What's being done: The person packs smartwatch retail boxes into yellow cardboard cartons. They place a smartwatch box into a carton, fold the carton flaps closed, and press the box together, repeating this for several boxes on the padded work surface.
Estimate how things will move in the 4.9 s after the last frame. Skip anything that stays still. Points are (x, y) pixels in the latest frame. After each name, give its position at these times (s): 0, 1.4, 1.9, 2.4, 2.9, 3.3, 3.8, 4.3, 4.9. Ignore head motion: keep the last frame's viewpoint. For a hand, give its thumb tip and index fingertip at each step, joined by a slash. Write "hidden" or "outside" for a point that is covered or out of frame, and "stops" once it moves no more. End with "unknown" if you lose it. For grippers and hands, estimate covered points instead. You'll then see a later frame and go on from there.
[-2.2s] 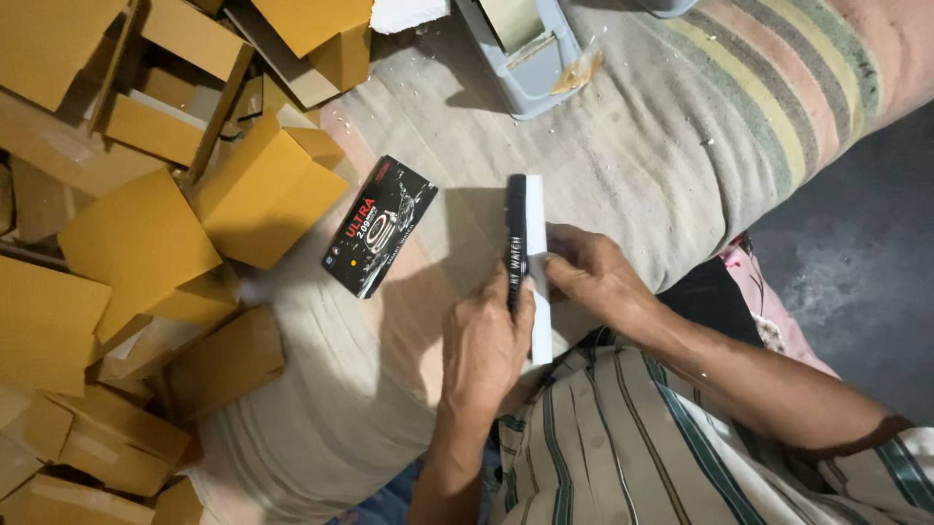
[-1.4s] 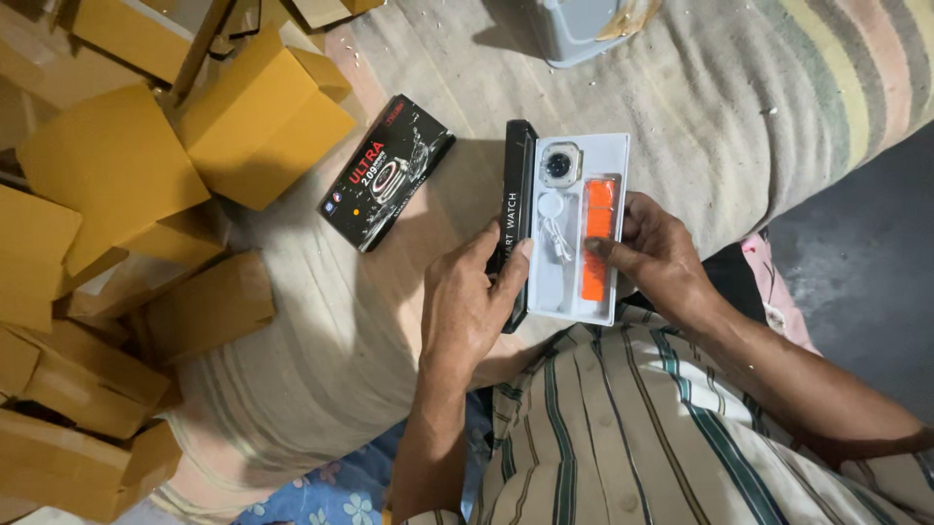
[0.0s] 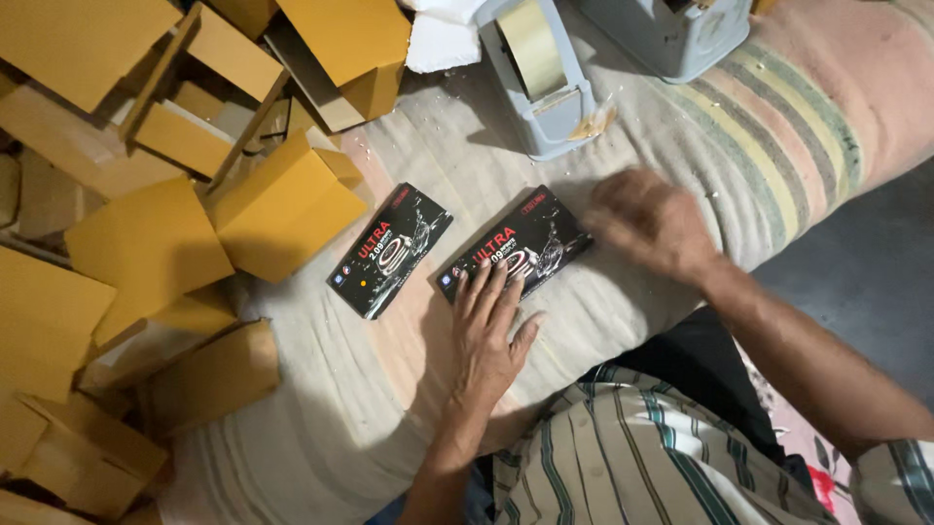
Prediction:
black smartwatch retail box: (515, 251) (512, 254) (512, 254) (511, 253) (526, 251) (534, 251) (533, 254) (522, 246) (523, 287)
strip of clear tape: hidden (567, 133) (580, 126) (549, 262) (520, 293) (527, 293) (528, 294) hidden hidden
left hand: (533, 312)/(518, 275) (521, 126)/(551, 125) (569, 110)/(570, 112) (535, 249)/(532, 234) (510, 289)/(506, 273) (514, 277)/(476, 239) (526, 341)/(504, 260) (487, 311)/(483, 254) (476, 283)/(478, 260)
right hand: (597, 221)/(594, 197) (575, 135)/(590, 122) (574, 130)/(579, 134) (563, 266)/(583, 247) (536, 302)/(558, 295) (542, 308)/(558, 288) (553, 315)/(556, 287) (583, 288)/(580, 262) (524, 262)/(513, 244)

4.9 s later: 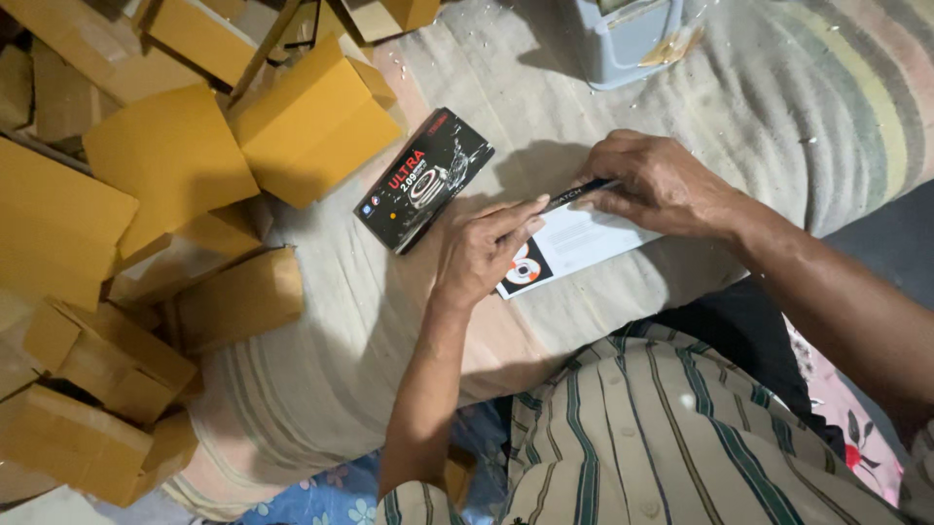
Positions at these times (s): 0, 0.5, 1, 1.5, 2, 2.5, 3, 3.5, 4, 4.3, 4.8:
black smartwatch retail box: (572, 236) (583, 252) (579, 242) (580, 240) (580, 243) (540, 247) (558, 257) (568, 267) (567, 240) (551, 257) (527, 245)
left hand: (535, 223)/(539, 197) (534, 222)/(545, 197) (596, 365)/(586, 275) (602, 300)/(544, 202) (578, 274)/(527, 209) (511, 236)/(512, 245) (522, 266)/(530, 268) (539, 268)/(546, 264) (577, 301)/(572, 294) (559, 321)/(554, 301) (548, 320)/(530, 291)
right hand: (591, 205)/(580, 183) (577, 194)/(578, 188) (576, 196)/(579, 186) (575, 188)/(582, 180) (574, 194)/(580, 184) (632, 204)/(632, 176) (612, 261)/(591, 261) (620, 252)/(611, 268) (638, 269)/(639, 200) (599, 422)/(562, 305) (628, 373)/(612, 289)

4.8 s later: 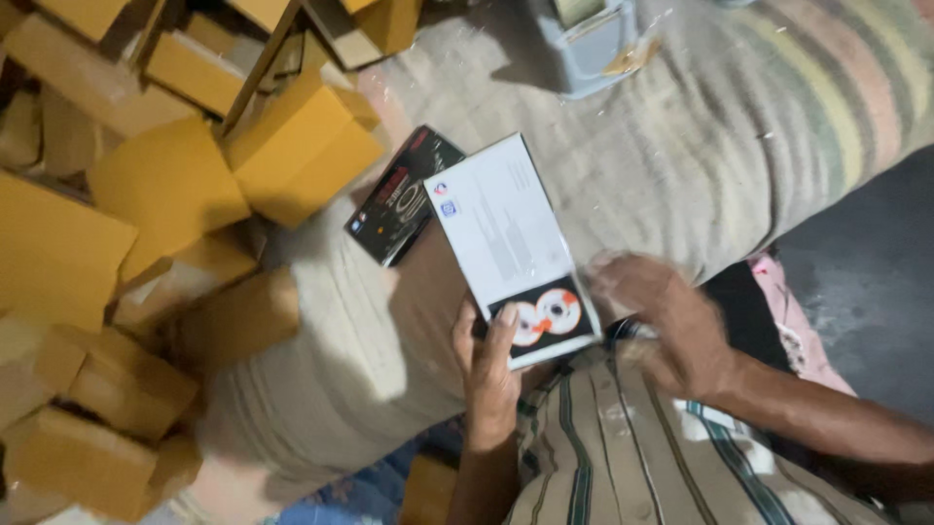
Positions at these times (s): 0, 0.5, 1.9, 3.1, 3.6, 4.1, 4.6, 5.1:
black smartwatch retail box: (511, 251) (526, 234) (564, 251) (531, 248) (519, 245) (537, 230) (395, 313) (320, 294)
left hand: (524, 319)/(506, 291) (503, 287)/(517, 276) (546, 282)/(526, 238) (472, 225)/(504, 199) (463, 219)/(469, 201) (493, 212)/(506, 191) (343, 290)/(347, 277) (363, 302)/(314, 291)
right hand: (599, 364)/(582, 284) (593, 299)/(580, 297) (597, 238)/(622, 174) (537, 276)/(562, 195) (455, 226)/(449, 159) (539, 320)/(518, 258) (567, 311)/(549, 266) (557, 309)/(536, 269)

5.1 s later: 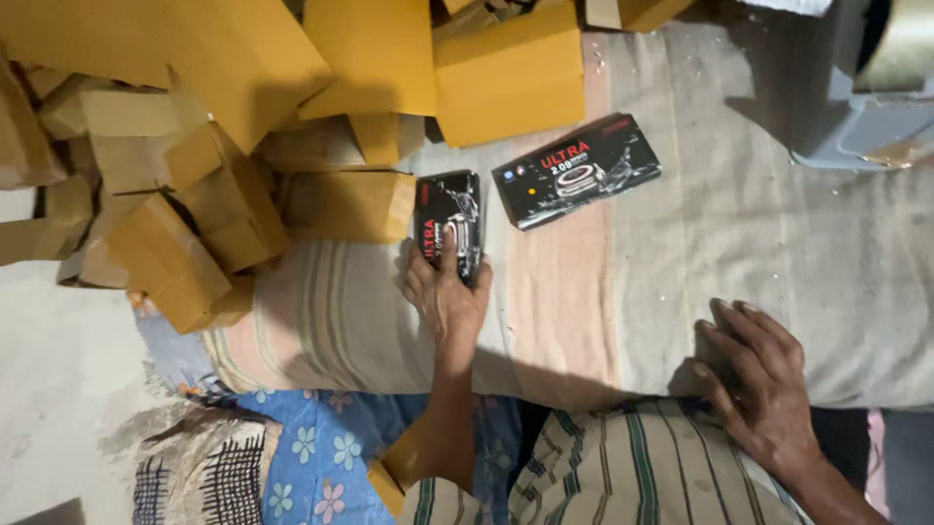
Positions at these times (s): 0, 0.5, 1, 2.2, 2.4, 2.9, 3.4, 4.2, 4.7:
black smartwatch retail box: (576, 171) (580, 176) (642, 242) (690, 292) (689, 299) (691, 287) (704, 247) stops
strip of clear tape: hidden hidden hidden hidden hidden hidden hidden (888, 122) (882, 159)
left hand: (487, 261)/(449, 228) (574, 238)/(544, 175) (643, 258)/(650, 233) (679, 273)/(687, 274) (690, 288)/(689, 280) (711, 294)/(703, 268) (768, 255)/(776, 233) (839, 174)/(877, 145) (855, 125)/(871, 136)
right hand: (701, 373)/(705, 325) (717, 381)/(716, 329) (749, 342)/(740, 300) (779, 320)/(743, 297) (779, 327)/(741, 307) (772, 318)/(744, 290) outside outside (901, 176)/(913, 171)

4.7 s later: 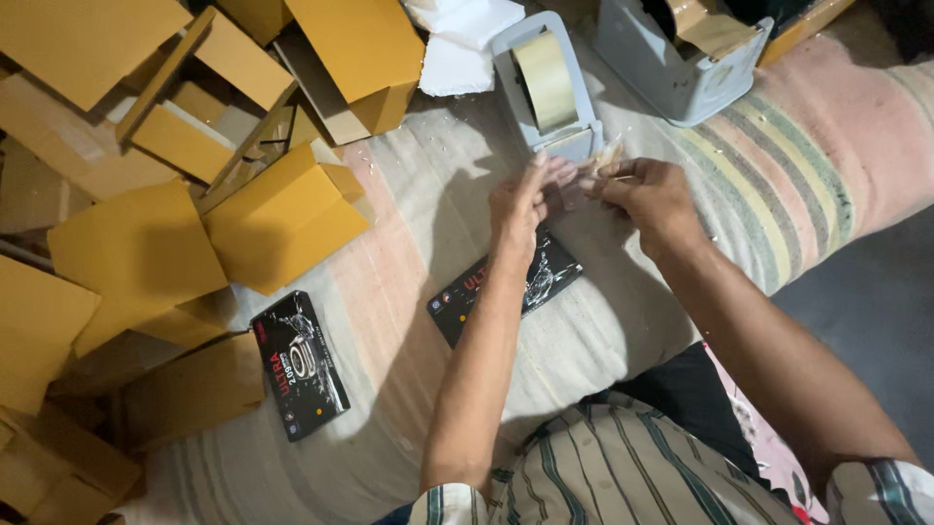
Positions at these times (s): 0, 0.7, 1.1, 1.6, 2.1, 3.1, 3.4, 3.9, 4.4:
black smartwatch retail box: (505, 286) (505, 286) (509, 288) (513, 281) (517, 278) (527, 291) (515, 298) (501, 275) (501, 278)
strip of clear tape: (575, 176) (581, 189) (559, 295) (521, 330) (520, 330) (526, 338) (505, 329) hidden hidden
left hand: (542, 163)/(562, 162) (579, 168)/(570, 172) (550, 282)/(543, 274) (509, 326)/(505, 311) (508, 318)/(460, 282) (498, 364)/(494, 289) (474, 363)/(477, 316) (488, 312)/(462, 304) (480, 312)/(457, 310)
right hand: (591, 185)/(599, 175) (593, 194)/(599, 191) (579, 303)/(602, 282) (545, 340)/(562, 327) (546, 341)/(563, 328) (540, 352)/(563, 319) (517, 334)/(545, 307) (511, 297)/(534, 273) (486, 309)/(468, 288)

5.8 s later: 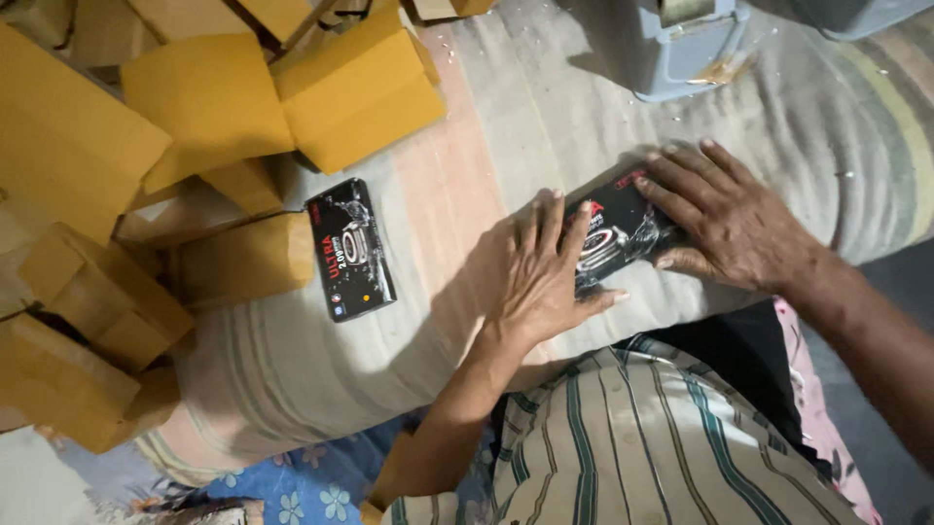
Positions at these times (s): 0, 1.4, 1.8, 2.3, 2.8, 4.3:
black smartwatch retail box: (620, 226) (396, 258) (351, 256) (367, 238) (367, 238) (374, 245)
black smartwatch retail box: hidden hidden hidden outside hidden (632, 261)
left hand: (614, 286)/(575, 196) (455, 255)/(400, 207) (376, 218)/(313, 205) (387, 217)/(320, 185) (385, 203)/(307, 186) (575, 275)/(582, 270)
right hand: (652, 259)/(647, 176) (640, 281)/(661, 222) (643, 281)/(664, 222) outside unknown

